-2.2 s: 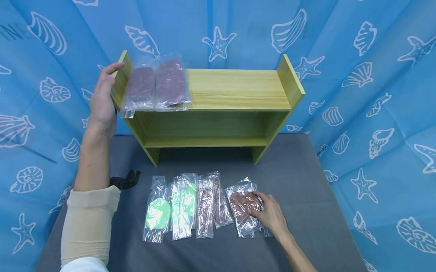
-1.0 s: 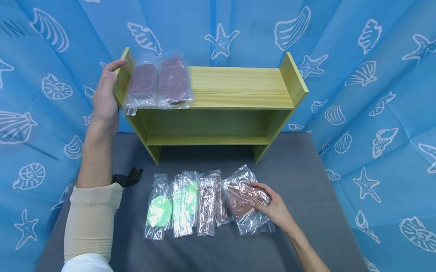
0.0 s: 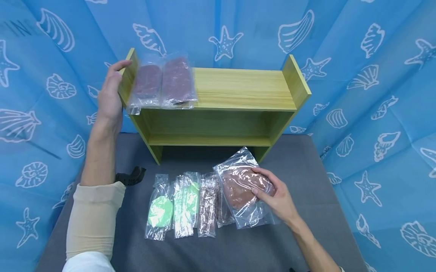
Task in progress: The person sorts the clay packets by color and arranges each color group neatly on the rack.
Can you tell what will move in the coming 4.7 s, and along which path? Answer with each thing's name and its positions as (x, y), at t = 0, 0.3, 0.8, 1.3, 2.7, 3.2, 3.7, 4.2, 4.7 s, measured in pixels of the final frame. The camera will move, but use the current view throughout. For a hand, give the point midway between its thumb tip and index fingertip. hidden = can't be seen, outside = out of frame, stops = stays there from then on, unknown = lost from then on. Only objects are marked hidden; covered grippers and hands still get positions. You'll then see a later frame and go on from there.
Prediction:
wide oval brown clay packet: (243, 188) (241, 183) (235, 171) (235, 149) (226, 86) (220, 83) (216, 85) stops
right hand: (257, 180) (258, 173) (255, 164) (257, 140) (247, 76) (238, 74) (236, 78) (239, 77) (249, 81)

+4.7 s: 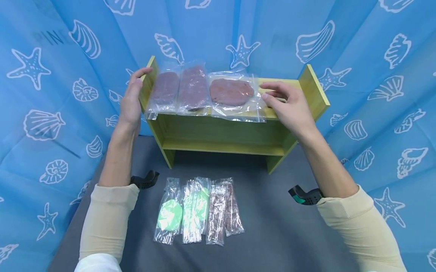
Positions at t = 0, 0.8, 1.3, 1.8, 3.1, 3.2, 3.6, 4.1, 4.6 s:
right hand: (265, 89) (275, 120) (268, 146) (262, 163) (241, 192) (239, 193) (235, 201) (231, 208) (229, 209)

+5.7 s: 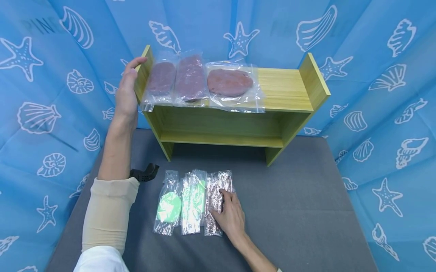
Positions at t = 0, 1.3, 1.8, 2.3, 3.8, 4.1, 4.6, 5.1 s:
long brown clay packet: (215, 203) (224, 198) (231, 190) (241, 182) (287, 161) (299, 148) (304, 124) (302, 103)
right hand: (220, 199) (230, 192) (237, 187) (249, 181) (301, 158) (312, 147) (319, 124) (314, 101)

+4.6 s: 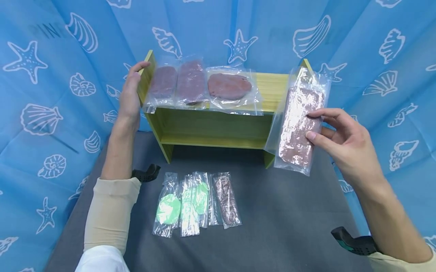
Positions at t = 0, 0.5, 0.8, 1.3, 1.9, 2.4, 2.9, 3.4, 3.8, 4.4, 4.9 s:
long brown clay packet: (300, 125) (298, 106) (290, 99) (278, 93) (271, 90) stops
right hand: (314, 126) (310, 104) (300, 96) (286, 90) (281, 84) (279, 85) (280, 85) (291, 92) (290, 113) (279, 144) (267, 164)

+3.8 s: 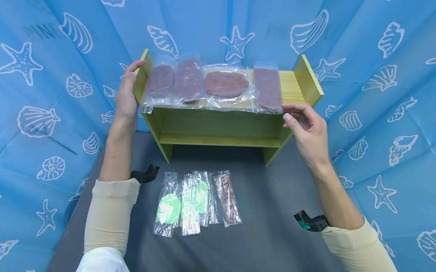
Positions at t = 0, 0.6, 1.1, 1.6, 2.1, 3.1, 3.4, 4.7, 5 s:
right hand: (288, 111) (277, 142) (266, 163) (259, 176) (254, 186) (237, 196) (234, 197) (230, 196) (232, 194)

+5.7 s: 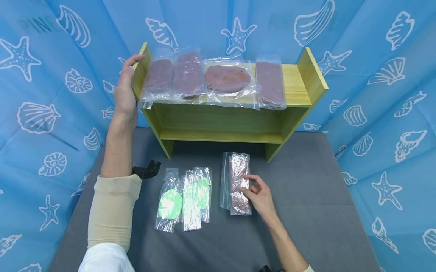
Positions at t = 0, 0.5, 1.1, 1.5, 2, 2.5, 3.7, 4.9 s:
long brown clay packet: (238, 184) (247, 179) (263, 174) (279, 168) (306, 161) (330, 138) (309, 83) (279, 83)
right hand: (246, 183) (255, 179) (276, 172) (293, 168) (321, 159) (352, 134) (323, 73) (286, 79)

